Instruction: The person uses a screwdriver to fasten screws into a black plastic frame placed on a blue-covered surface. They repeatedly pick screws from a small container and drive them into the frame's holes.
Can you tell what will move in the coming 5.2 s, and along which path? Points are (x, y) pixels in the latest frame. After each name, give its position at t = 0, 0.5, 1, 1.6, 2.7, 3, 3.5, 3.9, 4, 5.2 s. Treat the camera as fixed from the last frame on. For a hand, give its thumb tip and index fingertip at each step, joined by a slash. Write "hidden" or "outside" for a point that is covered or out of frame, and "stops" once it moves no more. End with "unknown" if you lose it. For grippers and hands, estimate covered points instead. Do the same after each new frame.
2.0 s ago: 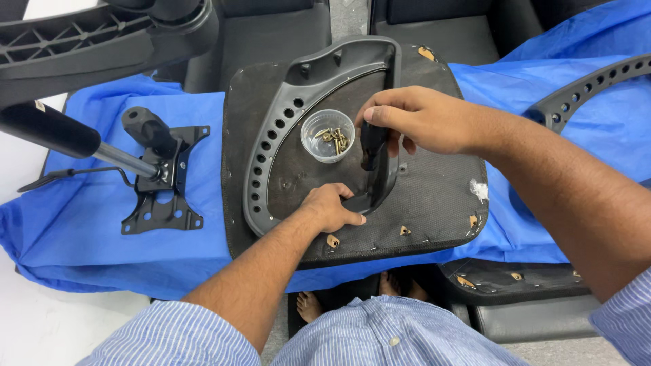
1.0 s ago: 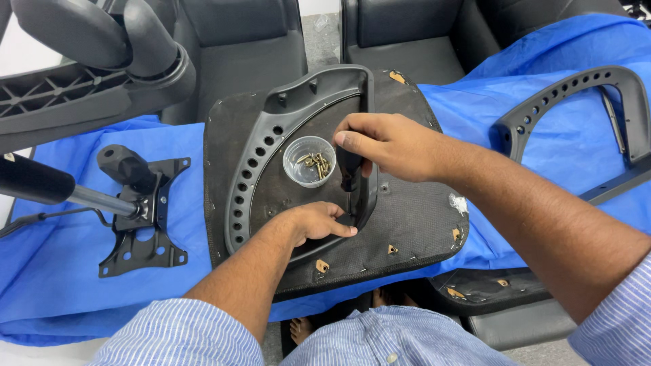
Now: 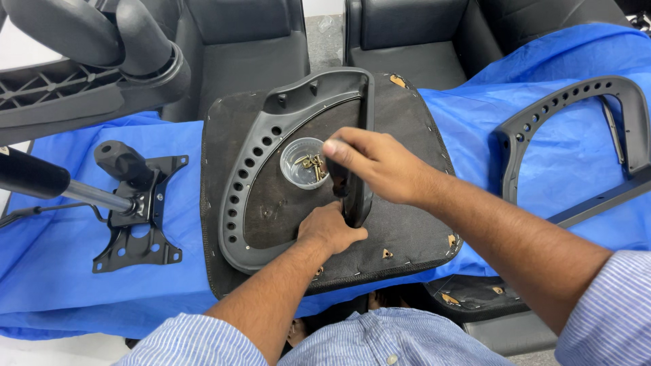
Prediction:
black-handled screwdriver: (339, 179) (403, 118) (367, 154) (364, 161) (356, 172) (356, 172) (345, 184) (339, 181) (336, 183) (333, 194)
left hand: (364, 237)/(349, 219) (359, 236)/(339, 213) (375, 228)/(339, 222) (370, 218)/(347, 228) (353, 237)/(342, 224) stops
right hand: (330, 144)/(329, 160) (425, 60)/(417, 70) (358, 139)/(363, 127) (354, 149)/(360, 137) (344, 158)/(351, 145) (345, 159)/(352, 146) (332, 180)/(323, 159) (345, 154)/(319, 161) (335, 155)/(322, 165) (323, 169)/(312, 185)

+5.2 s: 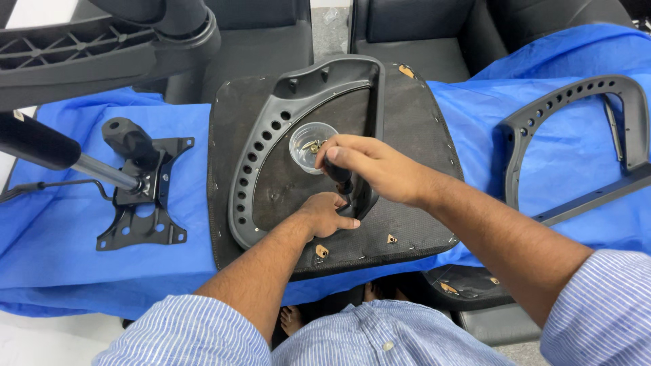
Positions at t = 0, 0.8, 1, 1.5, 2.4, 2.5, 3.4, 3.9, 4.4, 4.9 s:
black-handled screwdriver: (342, 179) (338, 181) (344, 180) (354, 172) (372, 146) (373, 146) (366, 161) (385, 146) (384, 153) (378, 159)
left hand: (357, 226)/(341, 204) (360, 227)/(343, 205) (360, 227)/(344, 205) (359, 227)/(344, 205) (353, 207)/(345, 208) (354, 206)/(346, 209) (349, 206)/(350, 208) (344, 206)/(347, 206) stops
right hand: (333, 153)/(321, 169) (329, 167)/(325, 166) (331, 167)/(320, 165) (338, 157)/(332, 160) (369, 130)/(369, 113) (370, 130)/(370, 114) (359, 171)/(359, 139) (383, 140)/(398, 109) (383, 147)/(397, 121) (375, 153)/(389, 126)

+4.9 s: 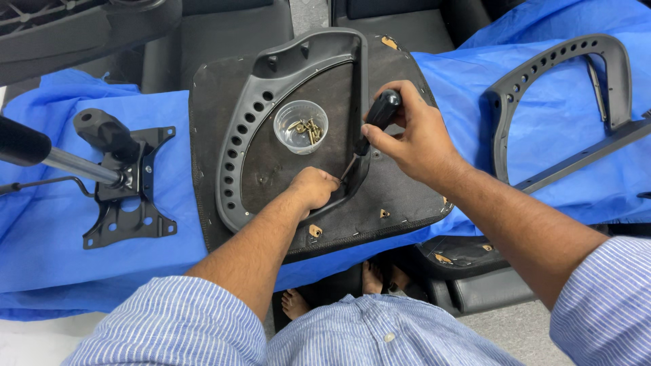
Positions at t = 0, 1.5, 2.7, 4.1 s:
black-handled screwdriver: (368, 136) (345, 141) stops
right hand: (365, 130)/(378, 100) (348, 108)/(331, 107) (353, 107)/(325, 129) (348, 107)/(325, 116)

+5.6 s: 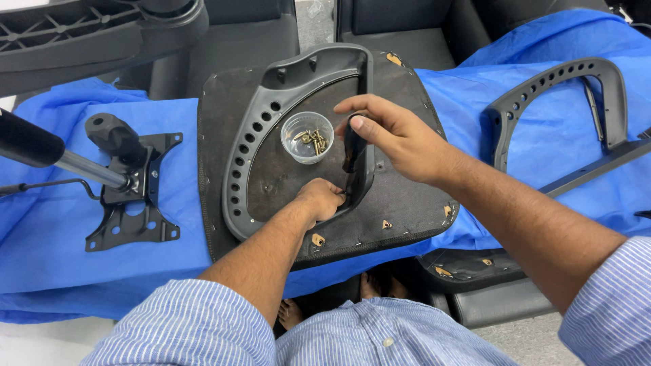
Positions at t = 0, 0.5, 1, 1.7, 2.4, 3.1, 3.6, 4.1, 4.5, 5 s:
left hand: (345, 199)/(342, 198) (353, 225)/(337, 197) stops
right hand: (356, 123)/(340, 118) (368, 128)/(342, 116) (352, 144)/(341, 131) (352, 147)/(349, 133) (353, 158)/(340, 116) (360, 167)/(342, 121) (348, 168)/(331, 122) (356, 163)/(332, 111) (351, 160)/(332, 107) (340, 168)/(319, 122)

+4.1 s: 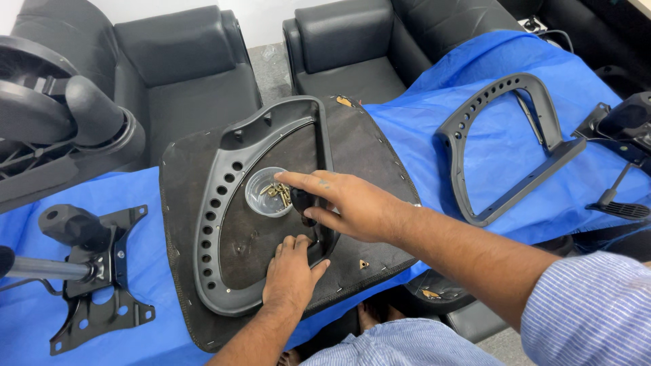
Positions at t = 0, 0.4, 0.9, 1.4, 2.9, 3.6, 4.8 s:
black plastic armrest frame with holes: (231, 172) (232, 174) (232, 172) (230, 173) (230, 173) (242, 167) (240, 162)
right hand: (310, 216)/(277, 174) (303, 216)/(274, 173) (294, 225)/(265, 187) (300, 224)/(268, 175) (303, 205)/(276, 175) (298, 196)/(278, 161) (316, 210)/(295, 179)

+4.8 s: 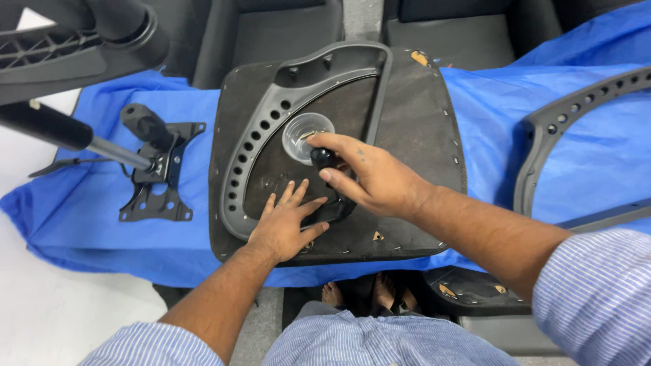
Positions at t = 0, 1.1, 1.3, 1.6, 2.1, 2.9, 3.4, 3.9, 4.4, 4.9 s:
black-handled screwdriver: (327, 169) (313, 186) (319, 184) (326, 181) (336, 171) (341, 185) (348, 183) (361, 166) (349, 176) (346, 176)
black plastic armrest frame with holes: (277, 110) (268, 128) (270, 125) (265, 124) (267, 123) (268, 124) (267, 122) stops
left hand: (327, 230)/(324, 201) (336, 235)/(332, 214) (335, 235)/(332, 215) (333, 235)/(331, 216) (329, 210)/(337, 211) (341, 196)/(334, 206) (338, 203)/(333, 206) (344, 207)/(345, 201) (339, 213)/(342, 204) (341, 215)/(344, 203)
right hand: (325, 177)/(311, 139) (307, 193)/(304, 151) (310, 193)/(309, 153) (314, 191)/(323, 153) (328, 178)/(335, 147) (351, 194)/(347, 168) (359, 194)/(359, 170) (374, 167)/(374, 147) (361, 178)/(365, 158) (356, 177)/(359, 157)

